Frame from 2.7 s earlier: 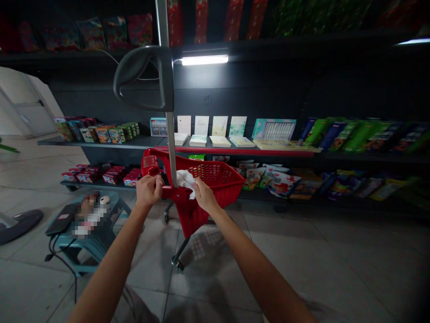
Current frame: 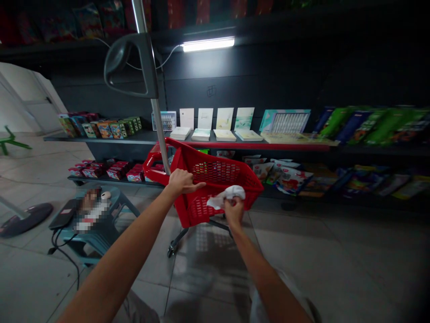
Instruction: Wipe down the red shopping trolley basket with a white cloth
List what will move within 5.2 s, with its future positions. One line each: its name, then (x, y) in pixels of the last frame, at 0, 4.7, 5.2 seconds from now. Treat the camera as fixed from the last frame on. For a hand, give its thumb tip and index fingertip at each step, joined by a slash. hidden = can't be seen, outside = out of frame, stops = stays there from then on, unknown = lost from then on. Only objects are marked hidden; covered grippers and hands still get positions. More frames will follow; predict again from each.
white cloth: (227, 196) (217, 205) (246, 186)
right hand: (226, 198)/(227, 197) (224, 200)/(227, 196) (247, 196)/(251, 184)

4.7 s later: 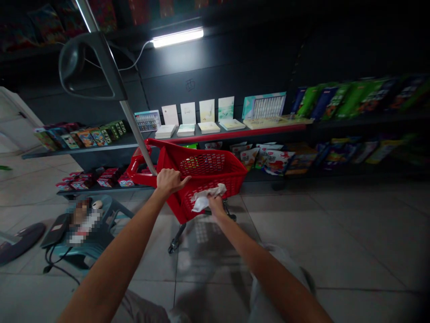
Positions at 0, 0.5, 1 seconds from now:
white cloth: (207, 196) (230, 175) (233, 188)
left hand: (190, 177)/(176, 181) (185, 175)/(173, 181) (174, 170)/(168, 176)
right hand: (213, 190)/(215, 187) (232, 183)/(235, 171) (244, 189)/(241, 181)

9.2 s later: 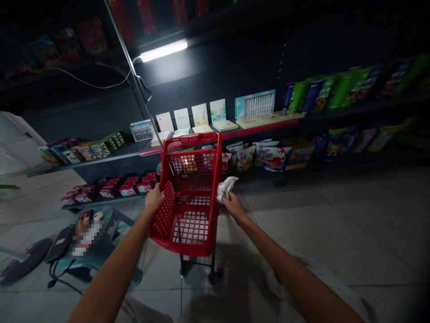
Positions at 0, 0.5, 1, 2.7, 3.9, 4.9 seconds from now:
red shopping trolley: (190, 202) (195, 197) (196, 198) (199, 192) (205, 204) (204, 204)
white cloth: hidden hidden hidden (235, 203) (208, 194) (185, 192)
left hand: (163, 192)/(161, 188) (169, 191)/(165, 188) (170, 191)/(167, 188) (173, 185)/(172, 185) (173, 176)/(168, 172) (172, 178)/(169, 174)

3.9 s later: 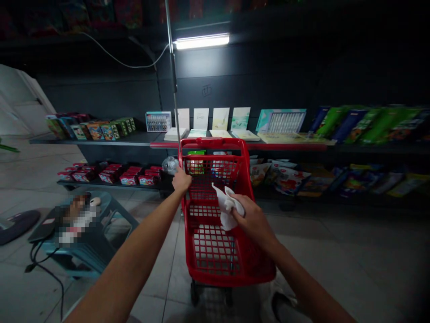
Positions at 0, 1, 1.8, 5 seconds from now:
white cloth: (228, 207) (195, 196) hidden (191, 222)
left hand: (187, 176)/(181, 170) (185, 178)/(182, 173) (186, 178)/(182, 173) (183, 165)/(181, 169)
right hand: (230, 207)/(226, 197) (194, 192)/(194, 188) unknown

